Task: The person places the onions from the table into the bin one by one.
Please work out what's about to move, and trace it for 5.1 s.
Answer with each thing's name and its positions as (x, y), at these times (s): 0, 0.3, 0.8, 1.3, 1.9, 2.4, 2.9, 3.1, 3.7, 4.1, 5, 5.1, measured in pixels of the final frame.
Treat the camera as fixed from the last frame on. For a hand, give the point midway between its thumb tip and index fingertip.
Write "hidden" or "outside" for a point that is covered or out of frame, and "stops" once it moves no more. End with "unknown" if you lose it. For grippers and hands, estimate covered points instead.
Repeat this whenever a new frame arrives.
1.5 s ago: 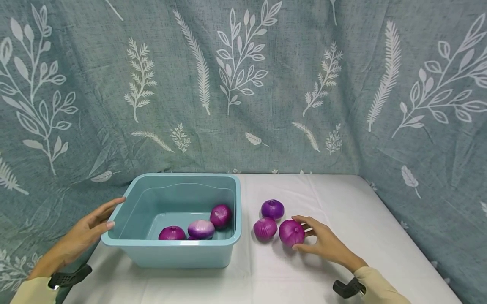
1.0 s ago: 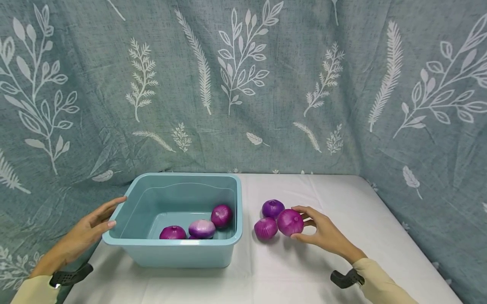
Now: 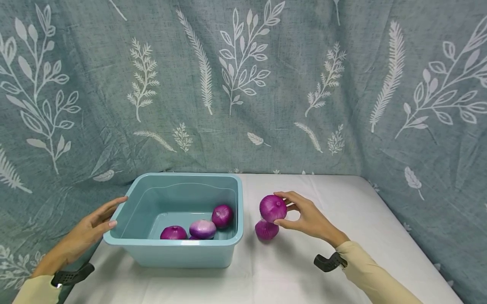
large magenta onion: (272, 209) (268, 206) (258, 202) (251, 199) (241, 197) (217, 236) stops
right hand: (279, 207) (274, 205) (266, 200) (259, 197) (250, 196) (248, 196) (271, 195) (277, 196) (280, 202) (280, 205) (283, 202) (284, 202)

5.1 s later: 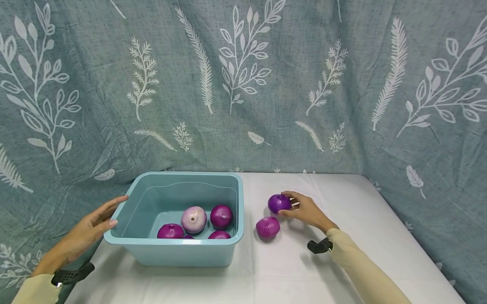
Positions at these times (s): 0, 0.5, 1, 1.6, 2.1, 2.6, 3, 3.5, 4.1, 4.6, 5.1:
dark purple onion: (279, 204) (279, 199) (275, 197) (266, 195) (261, 192) (252, 188) (243, 191) (233, 194) (206, 229) stops
right hand: (285, 201) (285, 196) (280, 194) (272, 193) (269, 189) (261, 185) (252, 188) (246, 191) (264, 205) (274, 218) (272, 221)

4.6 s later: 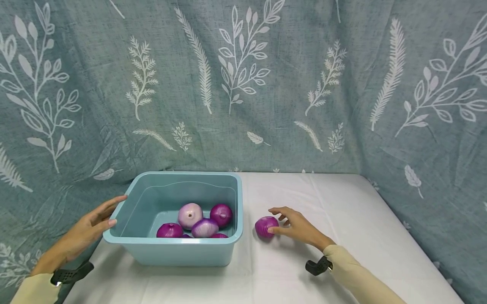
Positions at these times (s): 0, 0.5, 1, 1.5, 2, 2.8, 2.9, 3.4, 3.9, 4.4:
striped magenta onion: (266, 227) (266, 227) (267, 228) (269, 224) (271, 217) (263, 206) (262, 205) (257, 199) (256, 193) (246, 190)
right hand: (273, 218) (271, 220) (271, 222) (274, 220) (275, 213) (267, 202) (266, 201) (261, 196) (261, 190) (253, 186)

